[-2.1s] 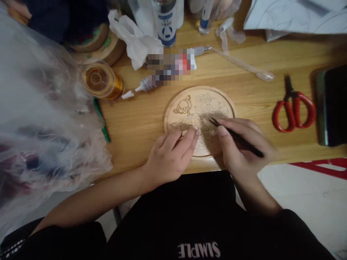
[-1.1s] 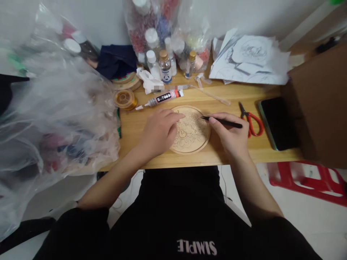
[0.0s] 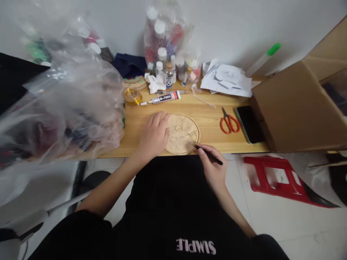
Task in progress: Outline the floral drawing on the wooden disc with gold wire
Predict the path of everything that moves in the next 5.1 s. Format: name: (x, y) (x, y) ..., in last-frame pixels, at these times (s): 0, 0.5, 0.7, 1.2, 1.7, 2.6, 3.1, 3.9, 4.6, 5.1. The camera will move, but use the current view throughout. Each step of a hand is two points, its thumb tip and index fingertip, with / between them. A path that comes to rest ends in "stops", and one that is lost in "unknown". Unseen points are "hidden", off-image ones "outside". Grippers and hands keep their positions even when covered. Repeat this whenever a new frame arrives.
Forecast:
black tweezers: (208, 154) (206, 137) (203, 138) (194, 134) (193, 134) (196, 132) (196, 132) (198, 131) stops
left hand: (167, 128)/(170, 115) (164, 122)/(166, 112) (179, 135)/(180, 125) (186, 144)/(183, 132) (187, 145)/(182, 132) (188, 144)/(182, 131) (188, 145)/(183, 133) (184, 143)/(184, 132) (187, 145)/(183, 131) (187, 145)/(184, 131)
right hand: (198, 150)/(197, 147) (197, 136)/(196, 131) (195, 137)/(193, 132) (189, 134)/(186, 128) (187, 135)/(184, 128) (188, 133)/(185, 127) (189, 133)/(185, 129) stops

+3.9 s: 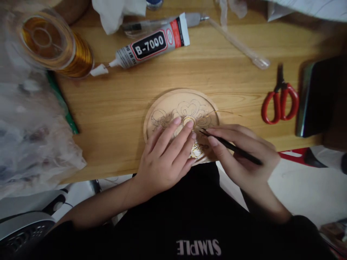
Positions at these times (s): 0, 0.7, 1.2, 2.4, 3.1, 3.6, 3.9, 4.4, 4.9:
black tweezers: (230, 147) (225, 145) (227, 142) (231, 138) (236, 130) (228, 124) (212, 121) (208, 116) (205, 113)
strand of gold wire: (211, 113) (214, 108) (213, 105) (208, 104) (209, 99) (214, 98) (207, 103) (200, 104) (194, 106)
right hand: (210, 141)/(206, 133) (209, 141)/(201, 134) (210, 140)/(201, 135) (211, 137)/(206, 130) (213, 131)/(206, 123) (211, 120)/(212, 112) (198, 118)/(198, 110) (195, 113)/(196, 107) (198, 110)/(191, 105)

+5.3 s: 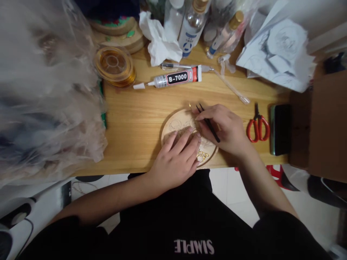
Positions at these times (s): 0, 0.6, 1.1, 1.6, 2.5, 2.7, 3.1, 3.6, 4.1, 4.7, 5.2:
black tweezers: (209, 123) (253, 135) (223, 152) (223, 149) (229, 142) (229, 142) (232, 147) (228, 159) (226, 157) (227, 153) (227, 154)
strand of gold wire: (194, 118) (201, 122) (199, 119) (197, 119) (194, 120) (195, 120) (207, 123) (209, 126) (208, 125) (203, 123) (200, 123)
left hand: (198, 160)/(200, 140) (199, 158)/(201, 139) (199, 158)/(200, 139) (199, 158)/(201, 139) (196, 158)/(201, 141) (197, 157)/(202, 141) (184, 151)/(198, 137) (200, 165)/(204, 144) stops
right hand: (201, 124)/(195, 122) (235, 128)/(234, 121) (210, 147)/(209, 139) (210, 145)/(208, 138) (214, 141)/(210, 135) (214, 140)/(211, 135) (217, 144)/(215, 138) (216, 153)/(217, 145) (214, 151)/(212, 144) stops

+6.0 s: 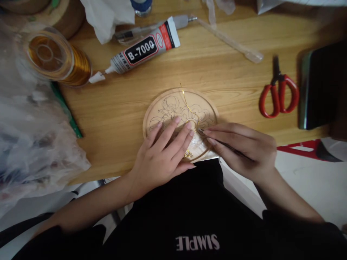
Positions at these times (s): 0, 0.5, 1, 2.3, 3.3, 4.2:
black tweezers: (226, 144) (226, 142) (228, 136) (229, 126) (230, 123) (229, 122)
strand of gold wire: (188, 108) (186, 108) (182, 112) (180, 116) (180, 117) (180, 120)
right hand: (210, 142)/(206, 136) (209, 138)/(202, 132) (212, 137)/(204, 132) (213, 132)/(202, 129) (211, 129)/(201, 124) (207, 127)/(200, 124)

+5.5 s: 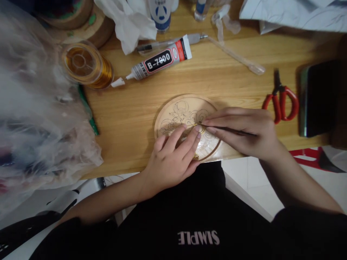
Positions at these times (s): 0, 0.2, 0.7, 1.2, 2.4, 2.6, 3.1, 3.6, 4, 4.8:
black tweezers: (227, 130) (227, 130) (227, 129) (227, 128) (231, 128) (232, 129) (226, 150) (226, 146) (228, 146) (229, 150)
strand of gold wire: (190, 127) (189, 127) (189, 126) (190, 127) (197, 124) (197, 124) (201, 129) (205, 132) (206, 132) (202, 126)
right hand: (209, 132)/(201, 128) (209, 131)/(201, 129) (209, 131)/(202, 128) (207, 131)/(202, 127) (211, 130)/(206, 125) (211, 131)/(207, 124) (210, 156)/(202, 137) (210, 150)/(205, 134) (212, 152)/(208, 129) (210, 160)/(211, 135)

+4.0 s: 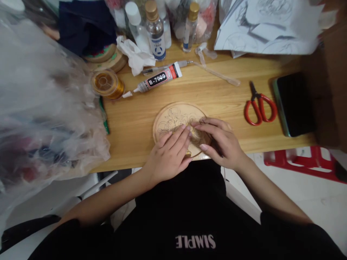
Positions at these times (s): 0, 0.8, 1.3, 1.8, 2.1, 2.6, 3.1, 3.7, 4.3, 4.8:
black tweezers: (211, 140) (211, 143) (210, 144) (206, 139) (204, 139) (206, 140) (205, 141) (210, 134) (245, 131) (244, 132)
left hand: (190, 154)/(191, 136) (191, 154)/(192, 133) (191, 154)/(191, 133) (193, 154)/(191, 134) (193, 154)/(191, 134) (191, 154)/(191, 135) (185, 153)/(188, 132) (179, 135)/(180, 137) (183, 143)/(180, 142) unknown
right hand: (199, 146)/(195, 127) (198, 153)/(196, 130) (199, 151)/(195, 133) (193, 151)/(192, 127) (191, 150)/(191, 128) (192, 144)/(195, 130) (194, 139)/(193, 129) (199, 133)/(199, 124) (232, 124)/(231, 116) (234, 123)/(231, 118)

